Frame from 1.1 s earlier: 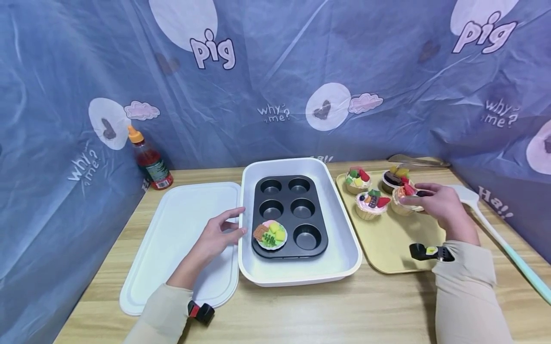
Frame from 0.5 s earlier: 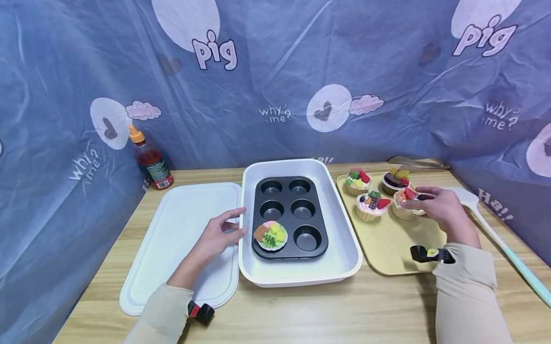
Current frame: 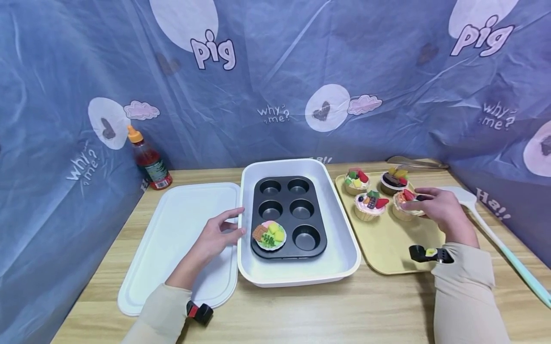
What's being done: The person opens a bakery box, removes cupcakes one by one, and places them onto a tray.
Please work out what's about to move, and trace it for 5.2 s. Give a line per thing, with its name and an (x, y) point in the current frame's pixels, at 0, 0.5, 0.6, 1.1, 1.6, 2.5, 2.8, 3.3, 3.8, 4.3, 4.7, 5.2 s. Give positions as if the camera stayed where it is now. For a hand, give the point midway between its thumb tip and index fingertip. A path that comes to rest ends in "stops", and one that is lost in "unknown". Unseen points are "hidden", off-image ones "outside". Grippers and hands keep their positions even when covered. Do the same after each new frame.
right hand: (417, 198) (422, 189) (421, 183) (363, 178) (311, 201) (294, 212) (289, 211) (280, 212) (276, 227) (272, 233) stops

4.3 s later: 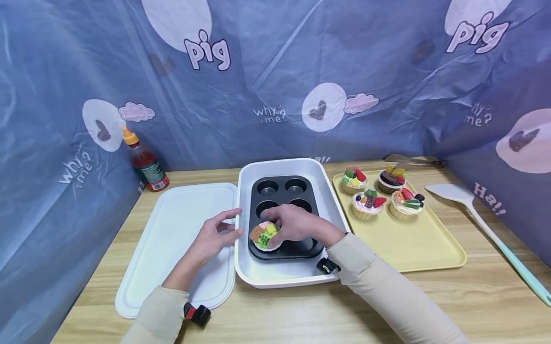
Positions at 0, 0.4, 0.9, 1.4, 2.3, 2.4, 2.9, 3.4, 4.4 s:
pink cupcake with yellow, green and biscuit toppings: (266, 236) (267, 237) (267, 238) (268, 238) (291, 215) (298, 214) (331, 209) (364, 214) (386, 233)
right hand: (269, 234) (268, 236) (268, 237) (267, 238) (291, 213) (298, 211) (333, 205) (366, 209) (390, 230)

